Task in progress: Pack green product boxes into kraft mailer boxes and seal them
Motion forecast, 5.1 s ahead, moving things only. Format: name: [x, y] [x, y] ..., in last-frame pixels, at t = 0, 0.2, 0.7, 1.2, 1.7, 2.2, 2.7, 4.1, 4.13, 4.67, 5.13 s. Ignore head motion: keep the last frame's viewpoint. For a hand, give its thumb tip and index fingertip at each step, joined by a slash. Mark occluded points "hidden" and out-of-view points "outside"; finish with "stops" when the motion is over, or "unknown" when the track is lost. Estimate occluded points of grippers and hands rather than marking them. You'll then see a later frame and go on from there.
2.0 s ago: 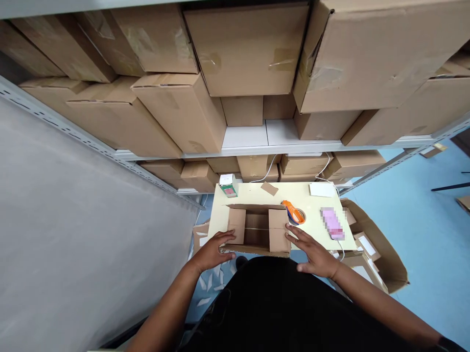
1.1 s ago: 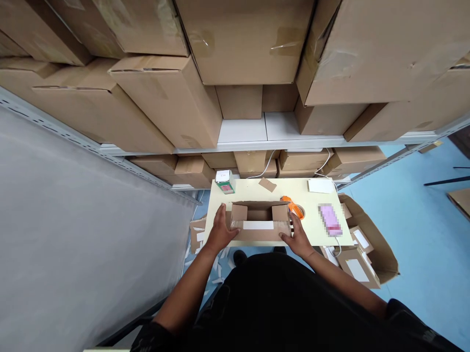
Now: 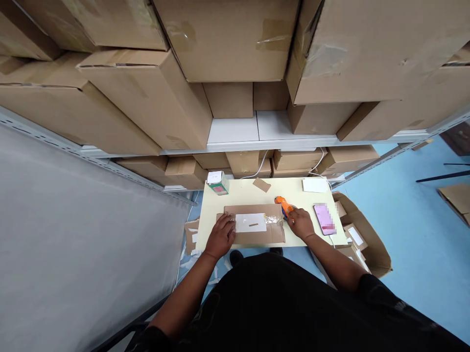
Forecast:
orange and blue tape dispenser: [286, 208] [285, 206] [300, 199] [261, 217] [246, 222] [242, 222] [246, 225] [251, 222] [251, 222] [273, 218] [301, 219]
left hand: [233, 231]/[238, 223] [234, 230]/[239, 223] [234, 231]/[239, 224] [235, 231]/[239, 226] [226, 221]/[233, 222] [223, 221]/[225, 222] [214, 223]/[218, 225] [244, 244]/[238, 211] [244, 243]/[238, 211] unknown
right hand: [288, 218]/[286, 214] [286, 218]/[284, 209] [305, 211]/[305, 198] [269, 212]/[262, 215] [249, 229]/[256, 224] [247, 229]/[251, 220] [250, 232]/[258, 224] [254, 229]/[261, 219] [254, 229]/[261, 219] [277, 225]/[283, 216] [306, 227]/[314, 222]

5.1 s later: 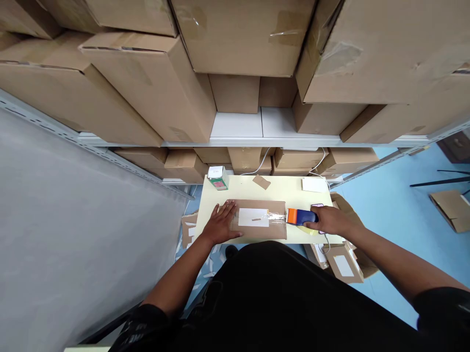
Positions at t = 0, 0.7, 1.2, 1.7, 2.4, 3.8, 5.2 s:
orange and blue tape dispenser: [300, 217] [299, 223] [298, 225] [296, 227] [297, 228] [295, 231] [298, 221]

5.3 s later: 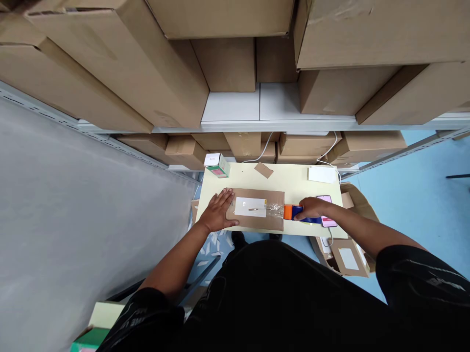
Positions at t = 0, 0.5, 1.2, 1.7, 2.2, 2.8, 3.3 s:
orange and blue tape dispenser: [297, 213] [297, 212] [296, 215] [294, 201] [294, 200] [295, 203] [294, 205]
right hand: [295, 221]/[303, 215] [291, 220]/[304, 216] [288, 214]/[300, 216] [288, 204]/[292, 204] [289, 204]/[292, 203] [292, 210]/[293, 204] [292, 206]/[286, 208]

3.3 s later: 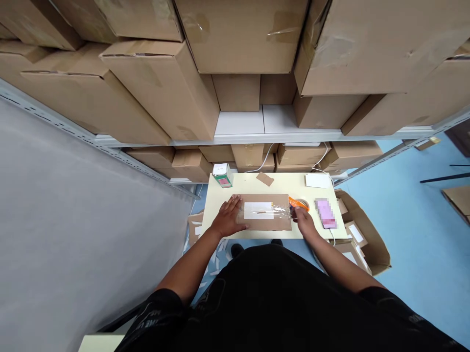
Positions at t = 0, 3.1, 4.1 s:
right hand: [297, 207]/[291, 210] [289, 217]/[285, 216] [268, 229]/[270, 226]

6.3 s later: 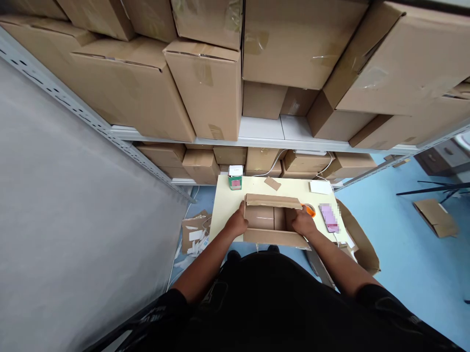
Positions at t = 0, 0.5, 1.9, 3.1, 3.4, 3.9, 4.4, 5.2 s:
kraft mailer box: [272, 219] [278, 227] outside outside outside outside outside outside
left hand: [246, 221]/[242, 200] [249, 247]/[235, 225] outside outside outside outside outside outside
right hand: [295, 220]/[293, 211] [293, 204]/[290, 198] outside outside outside unknown

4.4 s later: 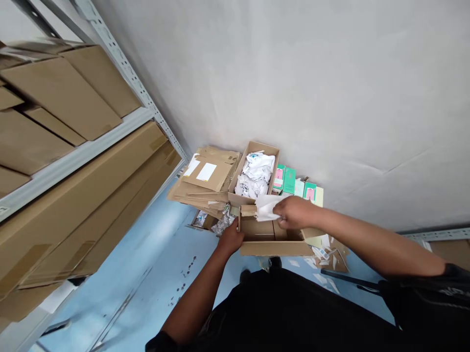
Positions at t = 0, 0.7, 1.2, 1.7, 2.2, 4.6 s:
kraft mailer box: [273, 231] [287, 241] [358, 304] outside outside outside
wad of white packing paper: [268, 206] [278, 239] [349, 290] outside outside hidden
left hand: [240, 233]/[242, 216] [251, 235]/[256, 218] [323, 262]/[334, 246] outside/[452, 339] outside outside
right hand: [280, 221]/[281, 221] [326, 247]/[328, 247] [391, 343]/[383, 329] outside outside outside

